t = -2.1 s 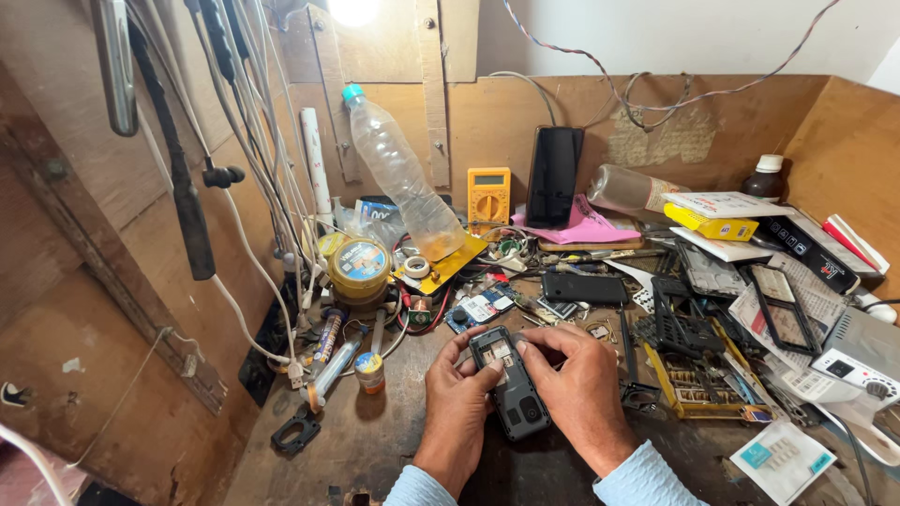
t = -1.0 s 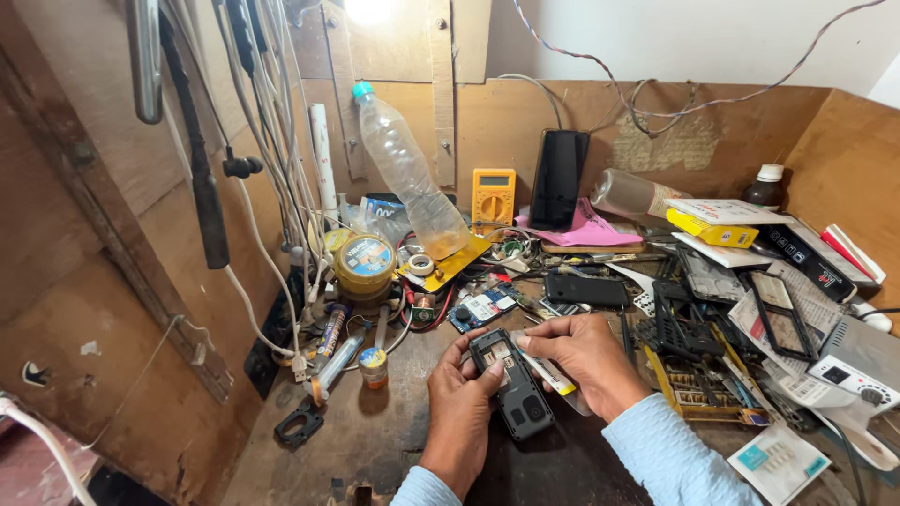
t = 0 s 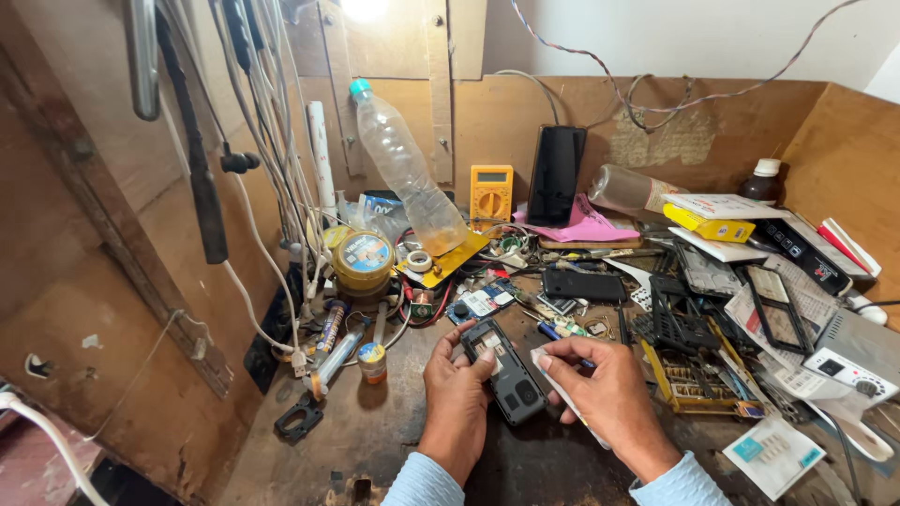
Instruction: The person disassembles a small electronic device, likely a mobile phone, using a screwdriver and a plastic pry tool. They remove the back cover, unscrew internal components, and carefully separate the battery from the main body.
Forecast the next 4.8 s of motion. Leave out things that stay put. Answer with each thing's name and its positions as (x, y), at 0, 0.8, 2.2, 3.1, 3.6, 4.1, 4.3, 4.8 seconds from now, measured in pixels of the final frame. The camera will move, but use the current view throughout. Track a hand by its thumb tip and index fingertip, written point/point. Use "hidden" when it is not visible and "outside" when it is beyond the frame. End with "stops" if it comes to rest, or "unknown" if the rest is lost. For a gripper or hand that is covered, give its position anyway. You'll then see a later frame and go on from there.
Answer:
black keypad phone with open back: (502, 371) (489, 360) (506, 375) (506, 378) (504, 378) (497, 358) (497, 361) (492, 354)
flat pry tool with yellow and white label: (570, 398) hidden (550, 359) (561, 371) (566, 378) (581, 366) (576, 382) (557, 360)
left hand: (491, 350)/(474, 324) (481, 343)/(457, 324) (529, 394)/(508, 348) (524, 390)/(501, 345) (525, 397)/(503, 344) (525, 376)/(497, 328) (530, 356)/(504, 324) (516, 364)/(479, 323)
right hand: (540, 360)/(537, 355) (543, 368)/(545, 380) (544, 349)/(548, 339) (534, 355)/(531, 340) (534, 349)/(530, 350) (561, 322)/(552, 323) (560, 343)/(549, 342) (545, 339)/(544, 330)

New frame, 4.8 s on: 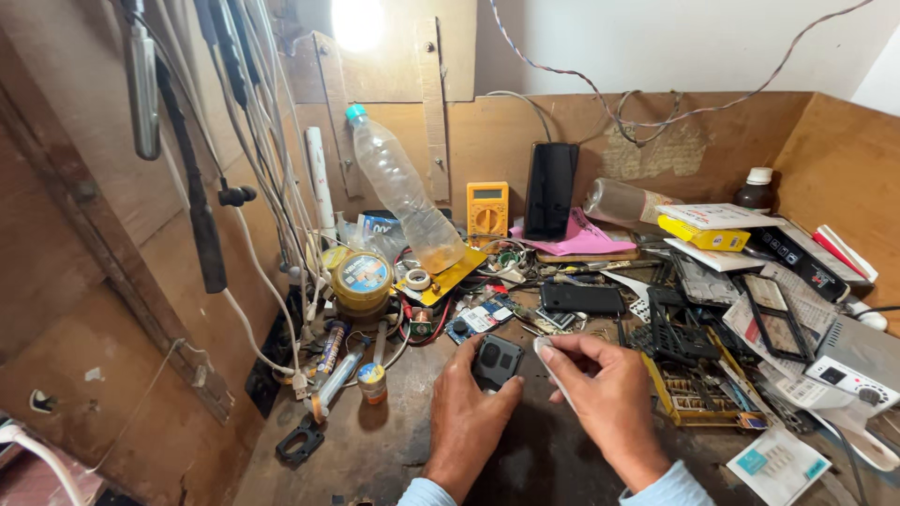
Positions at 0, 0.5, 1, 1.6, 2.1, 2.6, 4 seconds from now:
flat pry tool with yellow and white label: (558, 374) (543, 368) (553, 378) (564, 390) (581, 383) (577, 430) (582, 390)
left hand: (518, 379)/(480, 338) (518, 382)/(480, 337) (521, 381)/(479, 332) (515, 382)/(478, 332) (521, 380)/(484, 332) (457, 337)/(483, 346) (506, 342)/(484, 320)
right hand: (546, 353)/(545, 344) (535, 357)/(535, 346) (530, 359)/(532, 354) (527, 348)/(529, 352) (568, 336)/(559, 338) (533, 381)/(535, 384) (554, 361)/(552, 393)

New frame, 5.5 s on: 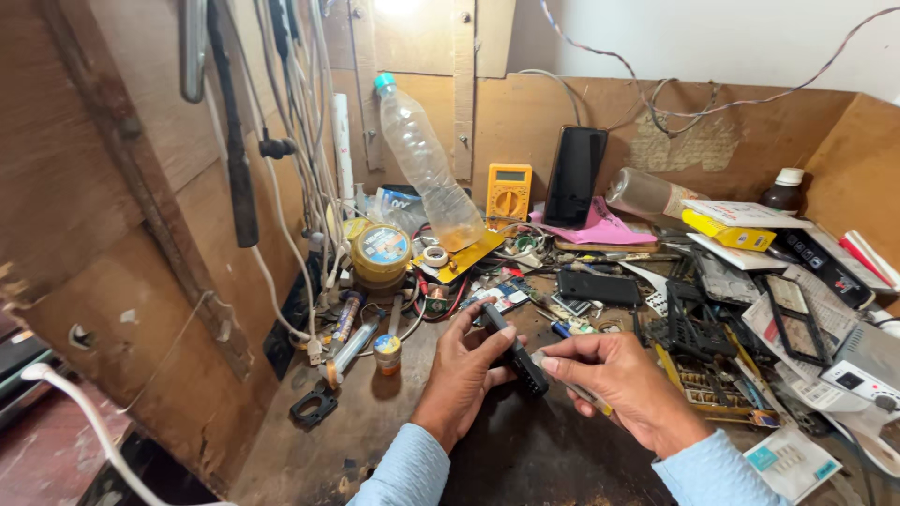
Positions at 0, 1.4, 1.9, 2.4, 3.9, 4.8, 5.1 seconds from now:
black keypad phone with open back: (513, 350) (515, 349) (516, 341) (518, 345) (516, 333) (526, 329) (529, 366)
flat pry tool with yellow and white label: (582, 391) hidden hidden (572, 357) (560, 324) (563, 317) (592, 332)
left hand: (508, 331)/(496, 300) (530, 347)/(485, 295) (547, 385)/(477, 298) (561, 379)/(487, 294) (552, 366)/(489, 283) (552, 383)/(504, 281) (521, 423)/(527, 317)
right hand: (548, 365)/(538, 364) (544, 366)/(540, 352) (550, 364)/(545, 346) (552, 362)/(547, 351) (549, 322)/(553, 315) (555, 319)/(554, 309) (572, 332)/(574, 318)

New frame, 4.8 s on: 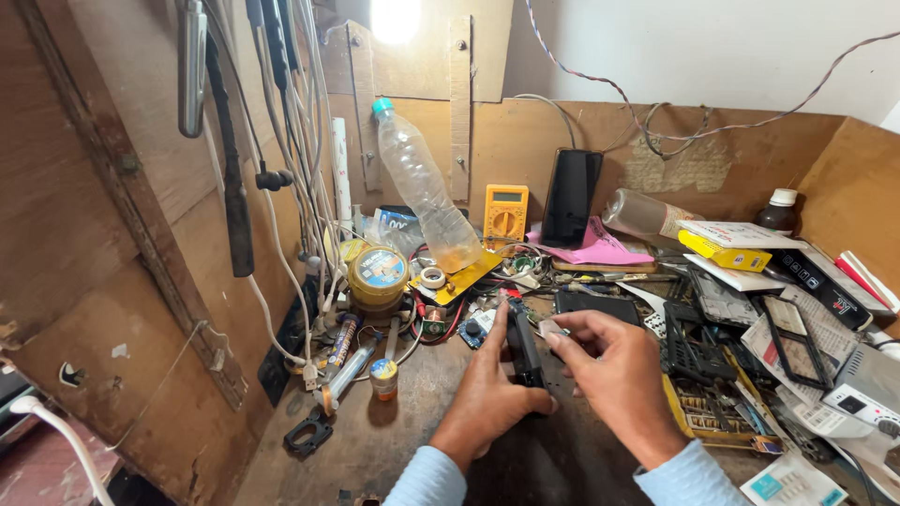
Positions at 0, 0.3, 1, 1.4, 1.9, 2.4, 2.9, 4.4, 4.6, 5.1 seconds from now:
black keypad phone with open back: (525, 350) (528, 388) (529, 392) (531, 393) (516, 380) (511, 372) (511, 375) (522, 346) (520, 349) (515, 355)
flat pry tool with yellow and white label: (561, 339) (594, 352) (590, 356) (584, 349) (608, 381) (634, 415) stops
left hand: (551, 405)/(502, 300) (521, 448)/(525, 338) (527, 440)/(530, 349) (528, 439)/(527, 349) (527, 410)/(504, 340) (522, 393)/(505, 335) (520, 395)/(500, 338) (526, 346)/(510, 324) (529, 345)/(511, 324) (535, 356)/(494, 319)
right hand: (553, 340)/(552, 330) (570, 354)/(572, 339) (553, 353)/(549, 335) (560, 352)/(559, 335) (580, 376)/(584, 352) (539, 420)/(540, 374) (541, 420)/(544, 373) (577, 375)/(570, 361) (573, 378)/(565, 364) (570, 385)/(562, 372)

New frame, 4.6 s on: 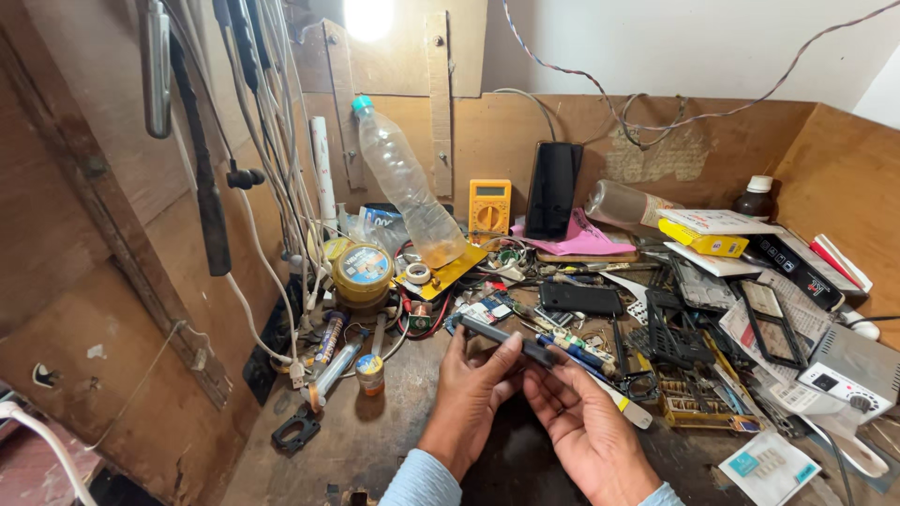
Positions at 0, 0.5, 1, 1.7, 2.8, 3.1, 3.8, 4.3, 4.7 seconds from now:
black keypad phone with open back: (508, 342) (503, 348) (492, 352) stops
left hand: (515, 337)/(498, 317) (521, 348)/(481, 313) (522, 358)/(481, 314) (520, 362)/(494, 322) (523, 357)/(506, 330) (519, 355)/(502, 326) (515, 347)/(499, 331) (523, 352)/(468, 325) (525, 361)/(495, 323)
right hand: (561, 368)/(553, 355) (559, 375)/(551, 363) (554, 381)/(544, 365) (535, 386)/(541, 336) (530, 379)/(534, 334) (528, 378)/(539, 330) (539, 379)/(534, 350) (536, 375)/(546, 328) (530, 374)/(541, 328)

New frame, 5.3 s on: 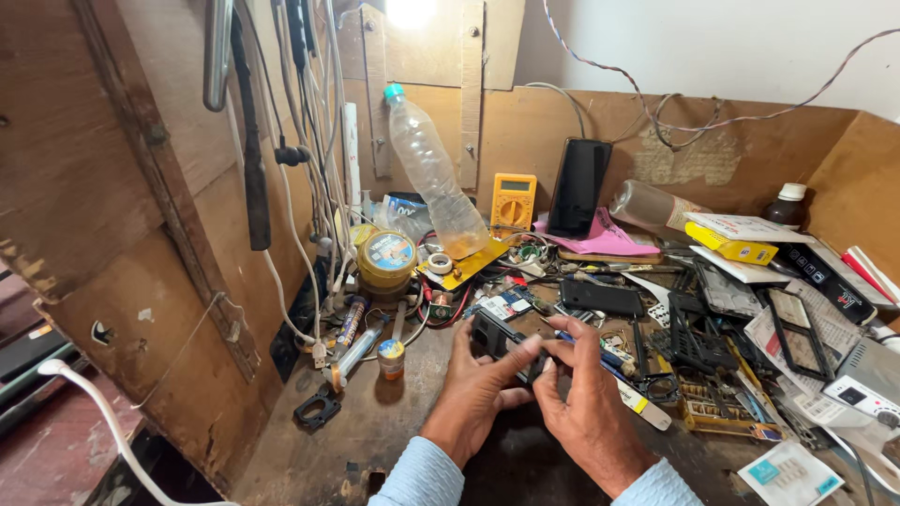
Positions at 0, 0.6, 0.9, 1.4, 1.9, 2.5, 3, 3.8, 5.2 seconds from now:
black keypad phone with open back: (508, 346) (499, 349) (488, 345) (465, 337) (463, 336) (473, 344) (490, 347) (494, 351) (484, 354)
flat pry tool with yellow and white label: (630, 398) (603, 373) (606, 374) (565, 366) (563, 345) (560, 324) (574, 350) hidden (564, 359)
left hand: (532, 347)/(481, 314) (510, 356)/(487, 333) (497, 350)/(476, 324) (475, 341)/(454, 321) (473, 342)/(448, 323) (481, 347)/(456, 323) (498, 348)/(482, 331) (503, 354)/(482, 334) (495, 340)/(474, 310)
right hand: (546, 368)/(561, 323) (585, 368)/(605, 350) (591, 377)/(610, 369) (559, 366)/(566, 357) (516, 351)/(547, 338) (541, 330)/(577, 322) (569, 352)/(563, 348) (542, 369)/(541, 352) (532, 354)/(531, 351)

